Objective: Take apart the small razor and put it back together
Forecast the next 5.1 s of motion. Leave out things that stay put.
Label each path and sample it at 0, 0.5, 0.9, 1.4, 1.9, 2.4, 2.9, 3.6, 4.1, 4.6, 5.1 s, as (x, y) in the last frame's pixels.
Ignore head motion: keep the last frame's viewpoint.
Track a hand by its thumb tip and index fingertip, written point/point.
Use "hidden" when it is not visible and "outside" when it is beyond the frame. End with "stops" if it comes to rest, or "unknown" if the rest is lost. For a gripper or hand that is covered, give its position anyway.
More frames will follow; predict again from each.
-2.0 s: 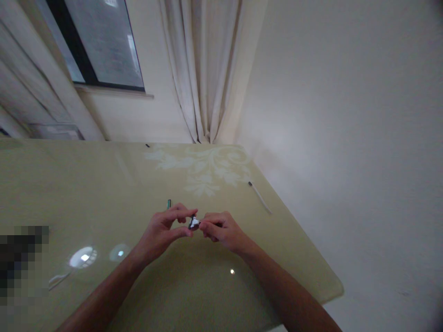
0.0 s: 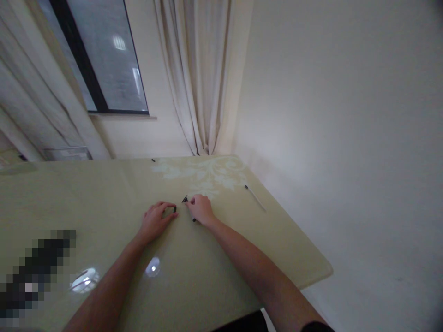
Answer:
silver and black razor handle: (190, 208) (190, 209) (192, 207) (186, 215) (186, 215) (186, 215) (178, 216) (184, 218) stops
small razor blade cartridge: (184, 198) (185, 197) (191, 198) (185, 205) (186, 202) (186, 202) (177, 205) (182, 205) stops
small razor blade cartridge: (174, 209) (175, 210) (173, 210) (173, 210) (174, 212) (173, 221) (172, 219) (172, 216) (175, 219) (169, 220) (170, 222)
white toothbrush with dark bristles: (255, 198) (253, 196) (225, 206) (206, 216) (205, 219) (204, 221) (203, 222) (203, 223) stops
left hand: (175, 212)/(175, 206) (176, 212)/(173, 205) (196, 221)/(198, 214) (191, 231)/(192, 223) (175, 212)/(176, 206) (178, 218)/(178, 216) (186, 223)/(182, 220) (172, 218)/(170, 215) (172, 219)/(171, 220) (170, 219)/(165, 223) (186, 220)/(177, 225)
right hand: (185, 202)/(188, 207) (248, 193)/(249, 188) (226, 205)/(222, 203) (205, 217)/(201, 212) (203, 218)/(199, 214) (198, 221)/(196, 218) (199, 219)/(196, 219) (199, 219)/(196, 220) (199, 220)/(197, 221) (199, 220)/(196, 220) (199, 219)/(196, 217)

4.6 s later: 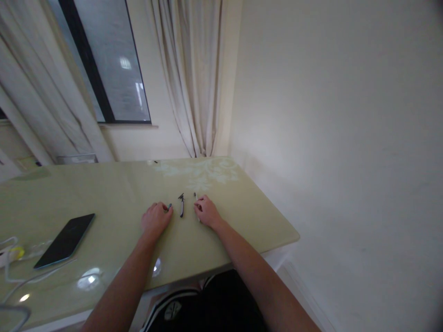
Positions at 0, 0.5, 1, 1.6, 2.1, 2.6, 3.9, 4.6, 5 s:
silver and black razor handle: (182, 207) (183, 204) (199, 195) (207, 213) (208, 212) (235, 189) (203, 200) stops
small razor blade cartridge: (181, 196) (181, 195) (198, 184) (201, 212) (199, 209) (222, 199) (228, 197) stops
small razor blade cartridge: (170, 207) (171, 207) (172, 207) (172, 207) (172, 207) (172, 207) (184, 202) (192, 201) (189, 201)
left hand: (171, 206)/(167, 210) (184, 206)/(177, 212) (196, 209)/(195, 211) (202, 216)/(202, 205) (200, 213)/(199, 204) (221, 204)/(221, 196) (185, 202)/(184, 202) (193, 203)/(194, 200) (193, 202)/(191, 199)
right hand: (195, 207)/(193, 208) (195, 206)/(193, 205) (195, 193)/(191, 201) (208, 212)/(207, 223) (207, 211)/(215, 221) (235, 182)/(229, 192) (198, 200)/(203, 207) (196, 201)/(198, 208) (196, 202)/(202, 209)

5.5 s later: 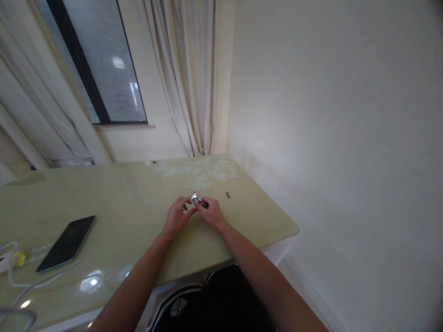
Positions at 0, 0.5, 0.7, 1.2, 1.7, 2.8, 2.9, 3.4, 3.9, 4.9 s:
silver and black razor handle: (201, 202) (200, 203) (200, 200) (197, 201) (198, 201) (198, 201) (199, 200) (242, 191) (237, 191) (238, 195)
small razor blade cartridge: (228, 195) (228, 195) (228, 195) (228, 195) (228, 195) (228, 195) (228, 195) (228, 195) (228, 195) (215, 201)
small razor blade cartridge: (191, 202) (190, 202) (190, 198) (186, 198) (187, 199) (188, 198) (189, 197) (237, 186) (232, 186) (233, 187)
white toothbrush with dark bristles: (199, 210) (199, 210) (199, 210) (199, 210) (199, 210) (199, 210) (199, 210) (197, 203) (200, 201) (245, 193)
left hand: (197, 205)/(195, 199) (195, 208)/(194, 204) (193, 202)/(192, 195) (190, 202)/(191, 194) (189, 203)/(190, 194) (190, 203)/(190, 195) (187, 200)/(189, 193) (200, 212)/(195, 220) (195, 209)/(192, 217) (216, 204)/(215, 200)
right hand: (196, 203)/(201, 209) (196, 204)/(201, 209) (195, 200)/(197, 204) (197, 199)/(196, 205) (197, 200)/(196, 205) (197, 199)/(193, 205) (195, 201)/(193, 204) (239, 191)/(238, 190) (233, 189)/(235, 193) (240, 184)/(233, 191)

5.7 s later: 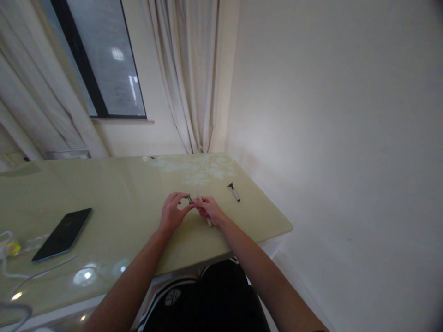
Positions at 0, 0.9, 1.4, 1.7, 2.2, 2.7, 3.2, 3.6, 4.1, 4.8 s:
white toothbrush with dark bristles: (204, 210) (205, 205) (207, 197) (201, 197) (199, 196) (199, 202) (199, 202) (199, 199) (199, 201) (199, 197)
left hand: (193, 202)/(189, 196) (198, 208)/(199, 198) (190, 200)/(189, 193) stops
right hand: (194, 202)/(194, 205) (193, 202)/(196, 205) (204, 192)/(200, 197) (198, 197)/(192, 192) (197, 198)/(193, 195) stops

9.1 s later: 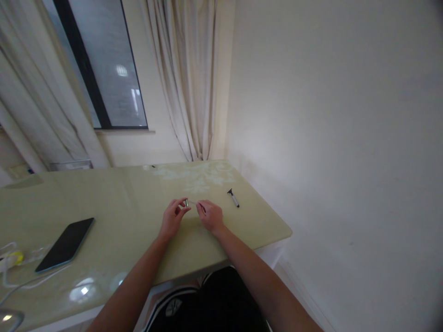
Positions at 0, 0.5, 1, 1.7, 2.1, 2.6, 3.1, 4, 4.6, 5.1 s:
silver and black razor handle: (235, 199) (235, 199) (235, 199) (235, 199) (235, 199) (235, 199) (234, 198) (186, 205) (180, 209) (180, 209)
small razor blade cartridge: (186, 203) (187, 202) (188, 205) (214, 207) (222, 200) (222, 199) (214, 201) (167, 208) stops
small razor blade cartridge: (229, 191) (229, 191) (229, 191) (229, 191) (229, 191) (229, 191) (229, 191) (183, 197) (177, 198) (176, 199)
white toothbrush with dark bristles: (199, 206) (200, 204) (199, 211) (248, 193) (243, 197) stops
left hand: (190, 206)/(188, 199) (190, 207)/(189, 200) (190, 207)/(189, 200) (215, 213)/(215, 206) (225, 204)/(222, 198) (225, 202)/(221, 199) (215, 204)/(215, 200) (166, 211)/(167, 207) stops
right hand: (198, 205)/(196, 207) (198, 205)/(196, 206) (196, 205)/(195, 207) (244, 191)/(243, 196) (240, 194)/(241, 194) (242, 196)/(242, 195) (234, 200)/(238, 201) (187, 209)/(189, 210) (182, 206)/(187, 208) (245, 199)/(243, 197)

